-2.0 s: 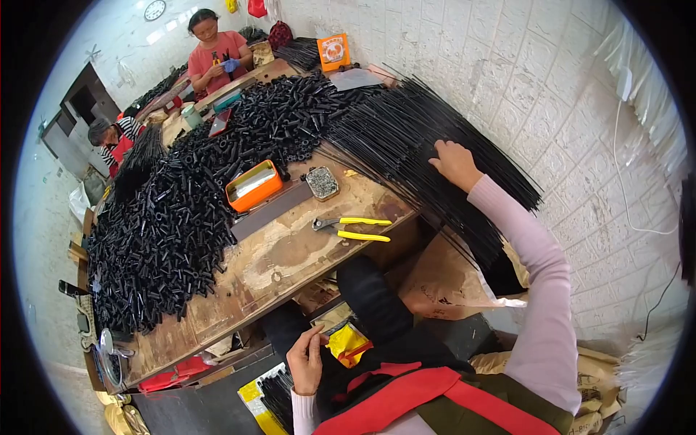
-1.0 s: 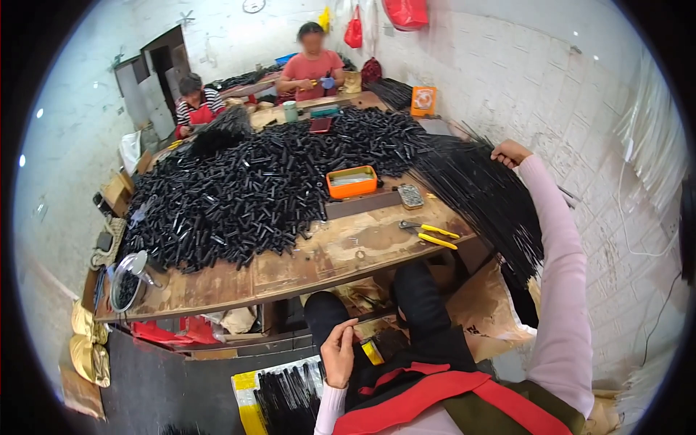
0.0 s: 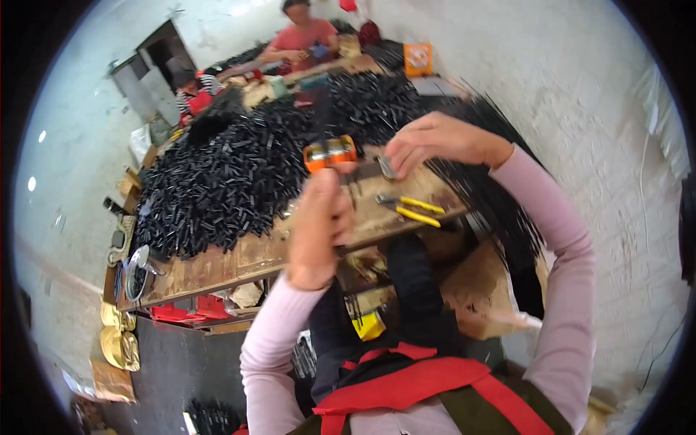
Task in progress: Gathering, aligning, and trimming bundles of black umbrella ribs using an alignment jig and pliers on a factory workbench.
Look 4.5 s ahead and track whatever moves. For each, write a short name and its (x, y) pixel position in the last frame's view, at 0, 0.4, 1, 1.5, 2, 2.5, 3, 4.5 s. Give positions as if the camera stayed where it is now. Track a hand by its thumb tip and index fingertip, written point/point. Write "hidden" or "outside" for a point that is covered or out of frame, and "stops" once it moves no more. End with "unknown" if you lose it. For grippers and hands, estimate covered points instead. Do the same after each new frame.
bundle of black umbrella ribs: (328, 174) (303, 180) (307, 191) (347, 149) (308, 159) (314, 199) (326, 207) (309, 214)
left hand: (326, 171)/(349, 173) (300, 179)/(316, 169) (299, 213)/(318, 207) (360, 153)/(364, 149) (323, 179)/(325, 175) (315, 243)/(334, 231) (327, 192)/(342, 187) (306, 216)/(331, 211)
right hand: (401, 136)/(391, 152) (463, 177)/(472, 166) (483, 136)/(485, 136) (423, 77)/(430, 81) (324, 129)/(332, 137) (294, 88)/(276, 103) (303, 96)/(286, 119) (288, 170)/(273, 179)

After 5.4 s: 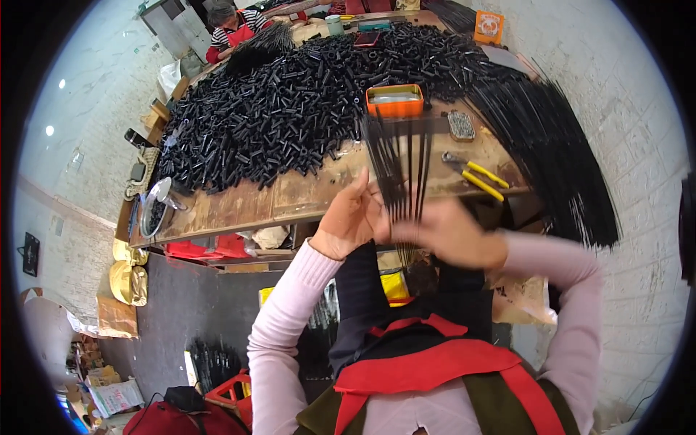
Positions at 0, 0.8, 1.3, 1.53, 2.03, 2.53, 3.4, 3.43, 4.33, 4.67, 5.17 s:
bundle of black umbrella ribs: (402, 190) (393, 160) (396, 161) (394, 146) (394, 139) (395, 166) stops
thin silver wire: hidden hidden hidden hidden hidden (388, 116) (413, 145) (413, 146) (402, 160) (423, 200) (410, 181)
left hand: (357, 167)/(396, 173) (393, 178)/(397, 162) (397, 189)/(402, 170) (399, 187)/(401, 163) (406, 185)/(406, 153) (399, 161)/(400, 144) (403, 154)/(406, 143) (403, 155)/(406, 143) (409, 215)/(410, 175) (412, 220)/(422, 175) (412, 217)/(419, 172)
right hand: (395, 233)/(386, 225) (390, 213)/(384, 206) (395, 216)/(385, 205) (412, 187)/(398, 170) (392, 99)/(392, 98) (419, 124)/(401, 110) (435, 153)/(416, 137) (433, 154)/(415, 138) (434, 134)/(430, 131) (396, 98)/(396, 97) (403, 105)/(403, 103)

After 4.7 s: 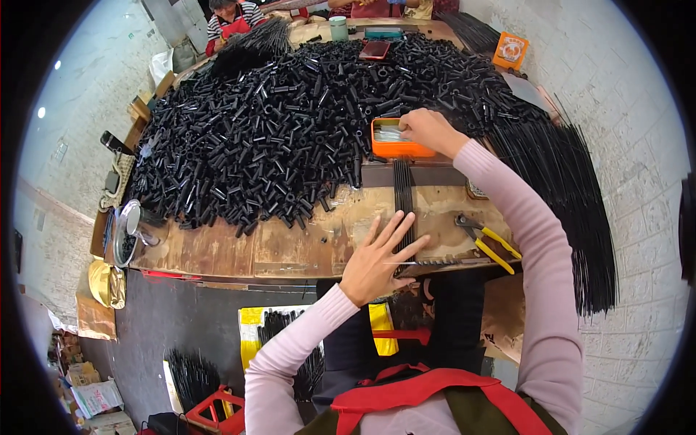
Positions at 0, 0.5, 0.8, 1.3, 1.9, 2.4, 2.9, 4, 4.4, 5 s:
thin silver wire: (426, 262) (415, 240) (405, 241) (409, 244) (414, 247) (418, 245) (422, 243) (428, 244) (436, 250) (435, 250)
right hand: (405, 129)/(405, 127) (415, 142)/(416, 140) (429, 166)/(417, 159) (425, 167)/(411, 157) (416, 161)/(412, 158) (414, 160)/(409, 156) (425, 161)/(423, 155) (422, 158)/(418, 154) (416, 158)/(412, 152) (413, 157)/(411, 151)

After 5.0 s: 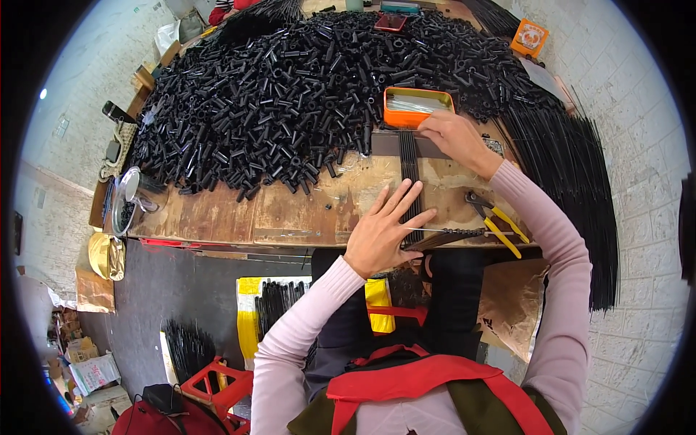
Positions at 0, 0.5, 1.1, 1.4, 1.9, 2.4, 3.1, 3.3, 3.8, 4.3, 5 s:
bundle of black umbrella ribs: (413, 201) (413, 201) (409, 233) (409, 235) (410, 234) (410, 232) (413, 224) (408, 214) (495, 200) (467, 229) (426, 264)
thin silver wire: (443, 228) (442, 228) (414, 327) (415, 330) (421, 326) (431, 322) (430, 300) hidden hidden hidden hidden
right hand: (427, 131)/(424, 126) (418, 99)/(417, 98) (437, 139)/(424, 132) (436, 139)/(423, 133) (429, 136)/(422, 132) (423, 135)/(418, 130) (438, 155)/(428, 130) (422, 286)/(396, 236) (541, 124)/(496, 124) (468, 230)/(461, 225) (416, 277)/(405, 294)

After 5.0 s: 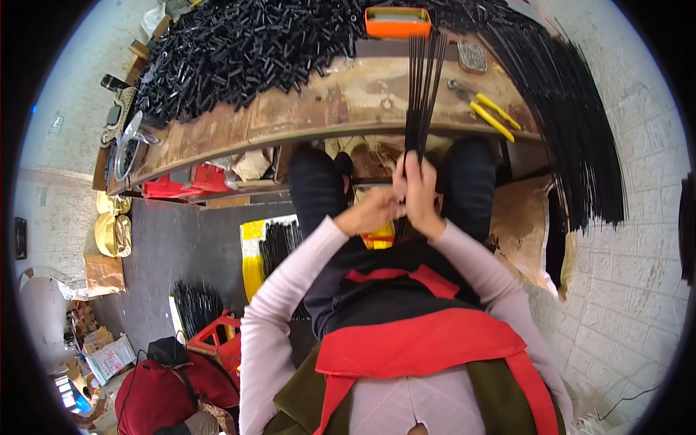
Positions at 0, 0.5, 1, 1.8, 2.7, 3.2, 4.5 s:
bundle of black umbrella ribs: (418, 141) (396, 158) (395, 154) (398, 153) (405, 147) (404, 182) (389, 245)
thin silver wire: hidden (399, 139) hidden hidden hidden hidden (383, 174)
thin silver wire: hidden (397, 128) hidden hidden hidden hidden (377, 168)
black plastic umbrella runner: hidden hidden hidden outside (387, 41) (428, 100) (309, 186)
left hand: (404, 211)/(410, 203) (376, 218)/(378, 199) (264, 26)/(262, 26) outside (332, 60)/(333, 61) (449, 120)/(446, 112) (330, 171)/(337, 166)
right hand: (408, 154)/(401, 177) (391, 164)/(388, 156) (385, 154)/(387, 155) (387, 157)/(388, 157) (392, 148)/(392, 148) (403, 162)/(387, 165) (370, 214)/(368, 211)

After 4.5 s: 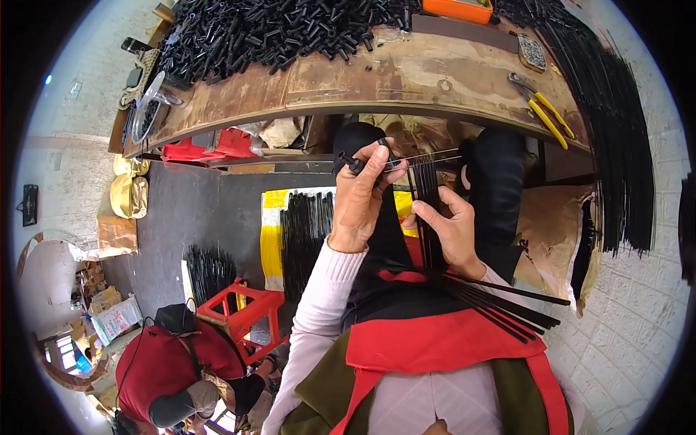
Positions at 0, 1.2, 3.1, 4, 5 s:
black plastic umbrella runner: (352, 164) (355, 165) (355, 168) (356, 172) (365, 175)
left hand: (379, 151)/(385, 146) (384, 156)/(388, 147) (385, 156)/(392, 147) (387, 164)/(395, 152) (396, 169)/(396, 152)

